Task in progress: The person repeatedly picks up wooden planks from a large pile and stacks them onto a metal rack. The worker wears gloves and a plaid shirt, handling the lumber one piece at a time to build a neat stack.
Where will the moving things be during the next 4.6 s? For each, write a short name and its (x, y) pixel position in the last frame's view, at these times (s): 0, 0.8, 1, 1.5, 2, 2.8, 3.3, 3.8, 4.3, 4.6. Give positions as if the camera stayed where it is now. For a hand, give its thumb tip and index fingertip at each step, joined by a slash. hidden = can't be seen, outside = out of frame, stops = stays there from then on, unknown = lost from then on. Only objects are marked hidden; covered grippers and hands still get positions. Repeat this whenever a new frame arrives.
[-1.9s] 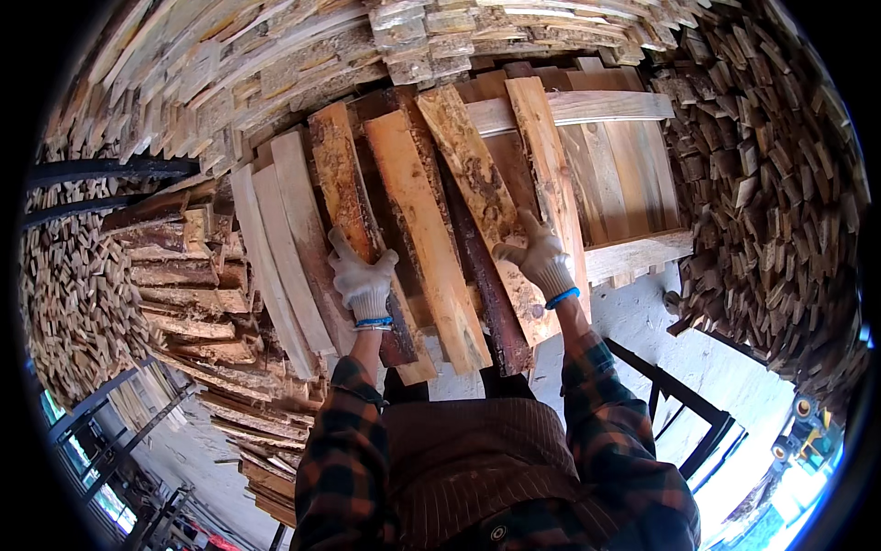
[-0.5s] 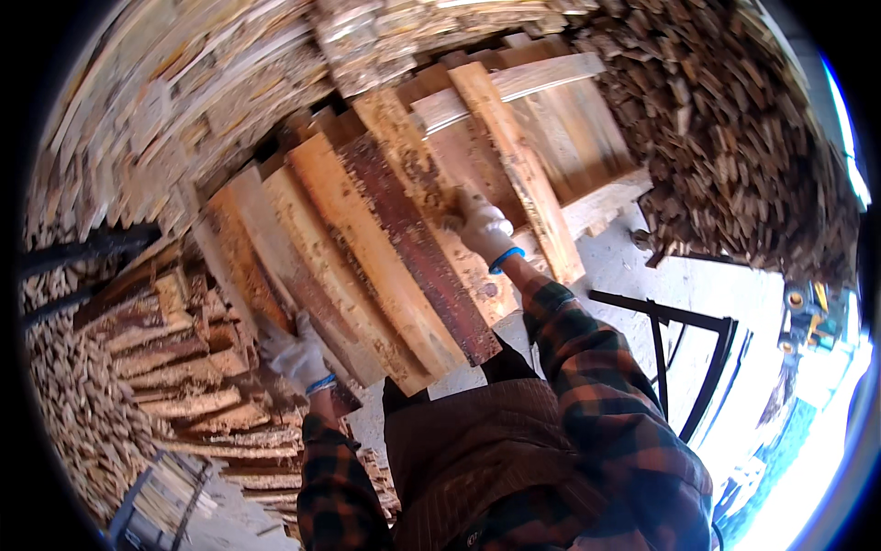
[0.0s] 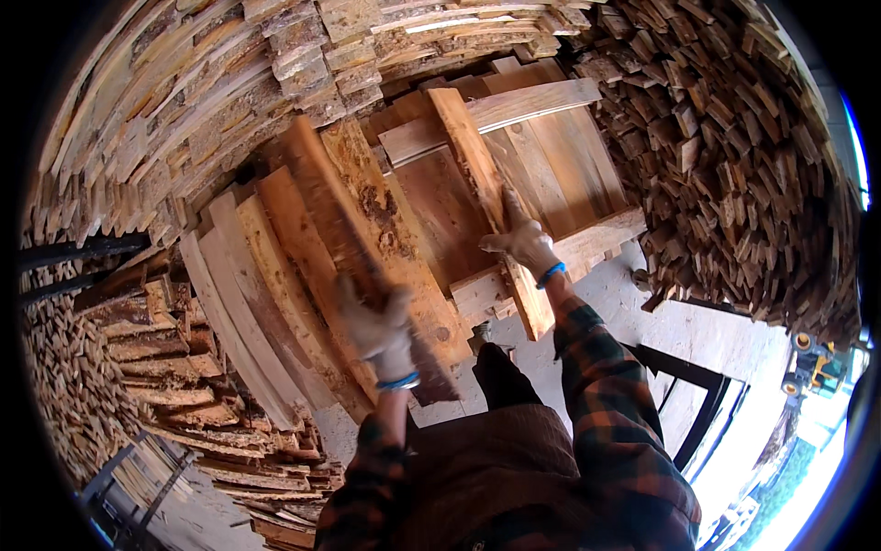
smooth orange plank: (319, 275) (319, 275) (319, 275) (319, 275) (319, 275) (336, 293) (412, 432) (391, 408) (374, 395) (375, 392)
orange plank with dark bark edge: hidden (442, 225) (442, 225) (442, 225) (441, 228) (395, 236) stops
light tan plank: (493, 207) (482, 198) (485, 186) (500, 194) (489, 196) (489, 196) (489, 196) (511, 177) (470, 190) (474, 186)
left hand: (405, 287)/(347, 268) (373, 297)/(306, 300) (370, 303)/(310, 302) (370, 299)/(312, 292) (368, 300)/(311, 302) (355, 309)/(318, 304) (382, 432)/(392, 421) (354, 415)/(368, 404) (340, 398)/(352, 381) (343, 391)/(353, 375)
right hand: (483, 245)/(514, 189) (476, 220)/(494, 176) (480, 212)/(498, 191) (514, 201)/(518, 183) (450, 219)/(454, 200) (391, 373)/(379, 305) (457, 321)/(434, 279) (511, 172)/(509, 153) (477, 187)/(473, 164) (470, 183)/(479, 160)

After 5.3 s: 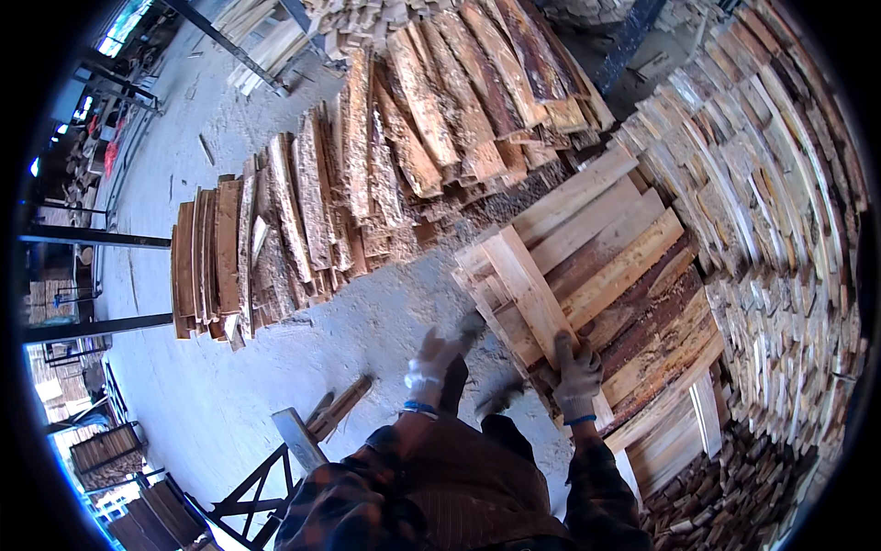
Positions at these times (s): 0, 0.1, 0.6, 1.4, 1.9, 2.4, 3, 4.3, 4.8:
bundle of rough sawdusty planks: (337, 186) (337, 186) (337, 186) (333, 197) (335, 192) (337, 205) (344, 233) (339, 261) (395, 153)
left hand: (451, 346)/(433, 331) (419, 340)/(393, 324) (321, 287)/(303, 297) (317, 291)/(330, 291) (342, 278)/(360, 279) (326, 272)/(339, 283) (366, 319)/(366, 308) (331, 316)/(336, 309) (353, 263)/(334, 228)
right hand: (546, 372)/(565, 334) (550, 370)/(569, 333) (430, 279)/(439, 255) (345, 253)/(372, 260) (357, 210)/(379, 216) (350, 233)/(380, 224) (365, 262)/(379, 263) (341, 269)/(369, 254) (397, 262)/(476, 180)

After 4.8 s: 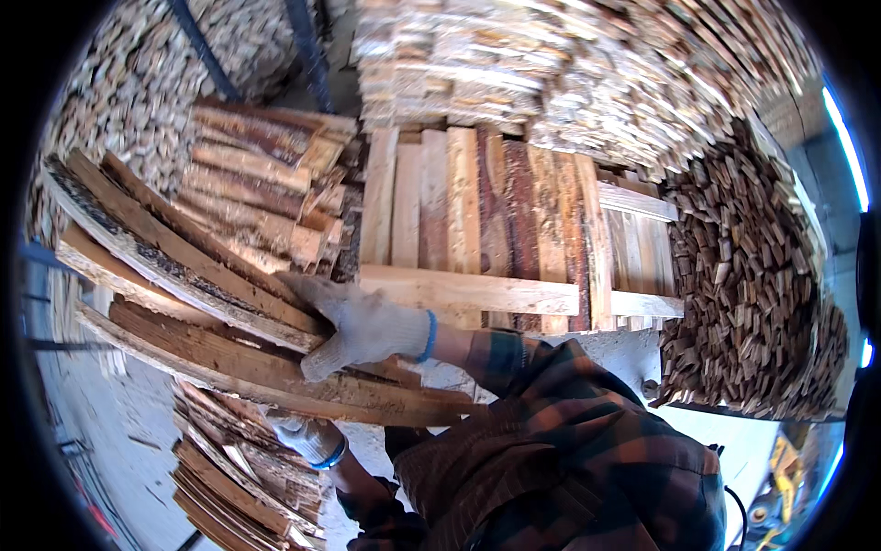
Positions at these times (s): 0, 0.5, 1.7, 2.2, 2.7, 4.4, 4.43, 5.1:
bundle of rough sawdusty planks: (248, 310) (482, 135) (625, 245) hidden hidden hidden hidden hidden
left hand: (300, 404)/(267, 397) (427, 207)/(432, 199) (609, 244)/(596, 244) (578, 252)/(564, 242) (567, 226)/(556, 202) (563, 227)/(546, 200) (566, 227)/(549, 201) (574, 228)/(553, 200)
right hand: (312, 372)/(298, 272) (567, 222)/(573, 152) (645, 252)/(661, 237) (665, 251)/(660, 241) (661, 259)/(646, 245) (651, 256)/(659, 248) (654, 262)/(662, 254) (661, 251)/(668, 259)

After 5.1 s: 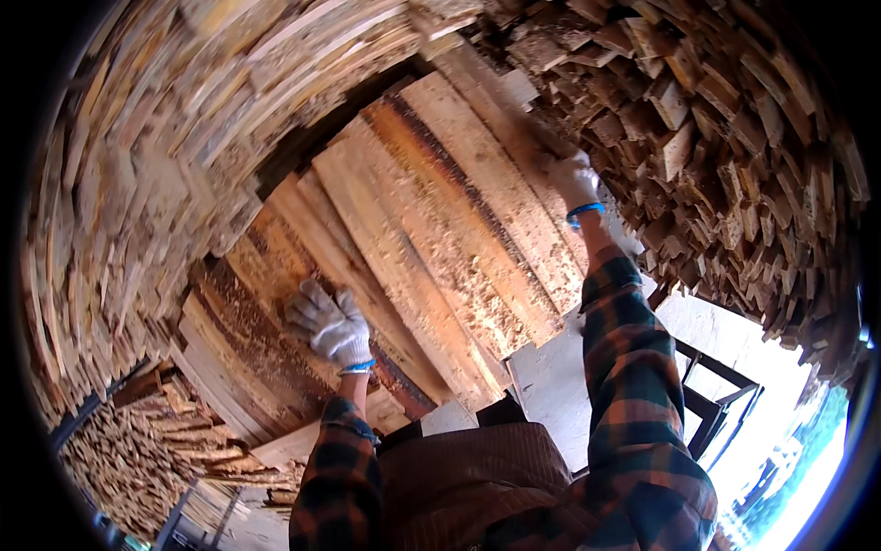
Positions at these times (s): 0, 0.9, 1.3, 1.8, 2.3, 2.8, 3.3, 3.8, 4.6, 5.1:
wide brown plank with knot: (516, 138) (529, 165) stops
pale narrow plank with knot: hidden (533, 374) (484, 353) (570, 329) (596, 236) (572, 242) (580, 214) (572, 207) (525, 204) (226, 321)
pale narrow plank: hidden (538, 414) (500, 400) (616, 370) (660, 223) (622, 215) (610, 201) (611, 198) (519, 230) (178, 381)
left hand: (349, 288)/(301, 280) (317, 396)/(288, 382) (316, 394)/(291, 376) (338, 412)/(333, 402) (424, 360)/(455, 348) (443, 360)/(458, 348) (499, 331)/(515, 329) (554, 295)/(562, 293) (405, 388)/(395, 387) (295, 392)/(269, 394)
right hand: (540, 158)/(565, 152) (523, 398)/(549, 359) (491, 365)/(513, 338) (572, 354)/(598, 305) (594, 203)/(585, 196) (569, 203)/(563, 195) (599, 213)/(587, 207) (584, 219)/(587, 174) (545, 267)/(519, 188) (226, 329)/(195, 327)

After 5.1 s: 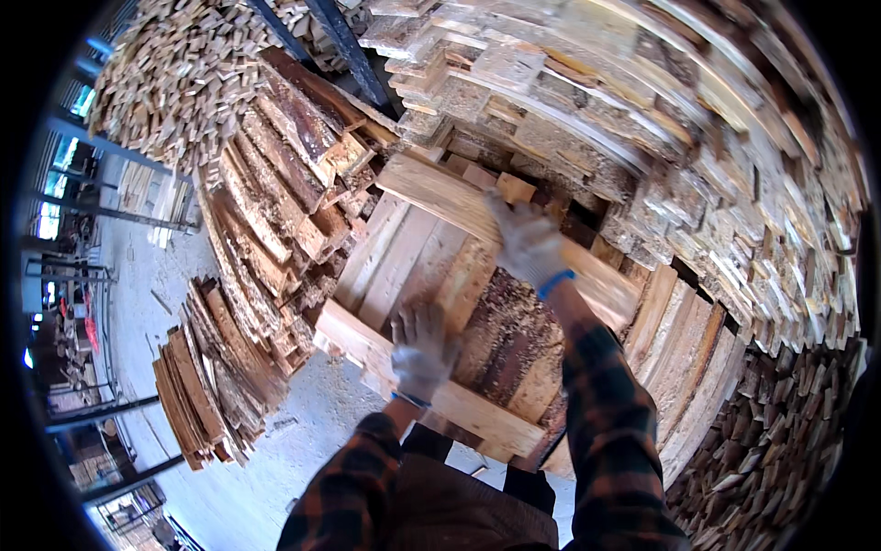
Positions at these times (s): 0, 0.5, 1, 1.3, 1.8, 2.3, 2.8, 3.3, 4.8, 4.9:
pale narrow plank: (512, 231) (496, 223) (671, 386) (681, 347) (676, 338) (668, 343) (682, 346) stops
salmon-coloured plank: hidden hidden hidden hidden hidden hidden (245, 356) (239, 346) (618, 474) (612, 467)
left hand: (458, 341)/(432, 307) (456, 344)/(428, 307) (445, 336)/(421, 300) (425, 334)/(408, 300) (428, 340)/(406, 309) (454, 341)/(427, 308) (285, 405)/(284, 403) (277, 418)/(287, 420) (419, 402)/(441, 347) (416, 402)/(438, 348)
right hand: (513, 248)/(497, 202) (492, 235)/(473, 192) (670, 392)/(672, 359) (680, 352)/(673, 320) (666, 331)/(659, 306) (641, 343)/(642, 300) (318, 389)/(313, 358) (279, 378)/(294, 375) (618, 465)/(623, 436) (615, 457)/(620, 431)

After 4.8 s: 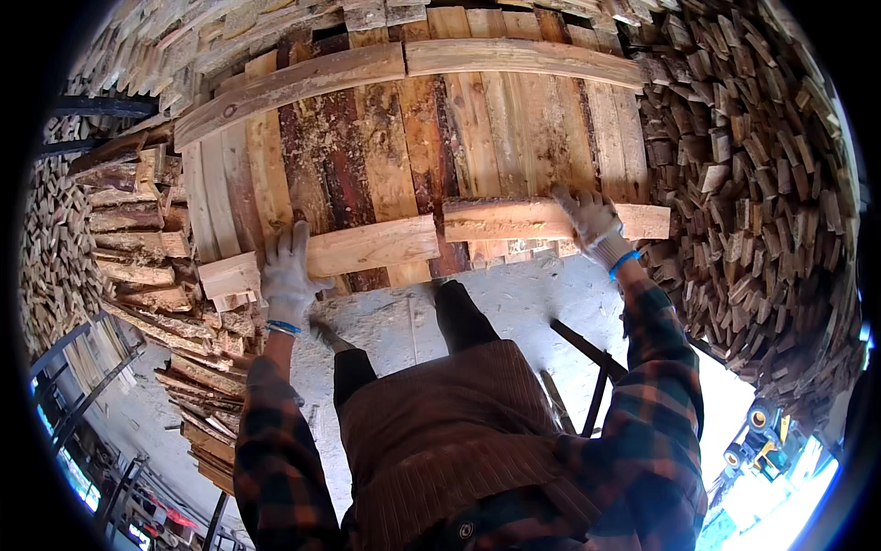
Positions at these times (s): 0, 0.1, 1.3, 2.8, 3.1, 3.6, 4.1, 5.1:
bundle of white, orange and bark planks: hidden hidden (244, 423) (229, 417) (247, 404) (232, 415) (238, 413) (260, 430)
left hand: (322, 290)/(293, 226) (319, 291)/(290, 229) (294, 445)/(307, 442) (297, 452)/(306, 443) (304, 442)/(310, 436) (284, 449)/(286, 436) (278, 443)/(282, 437) (299, 455)/(305, 436)
right hand: (569, 221)/(548, 188) (560, 215)/(539, 184) (276, 390)/(274, 375) (271, 425)/(257, 399) (287, 386)/(282, 377) (242, 374)/(246, 372) (258, 394)/(266, 383) (261, 385)/(278, 388)

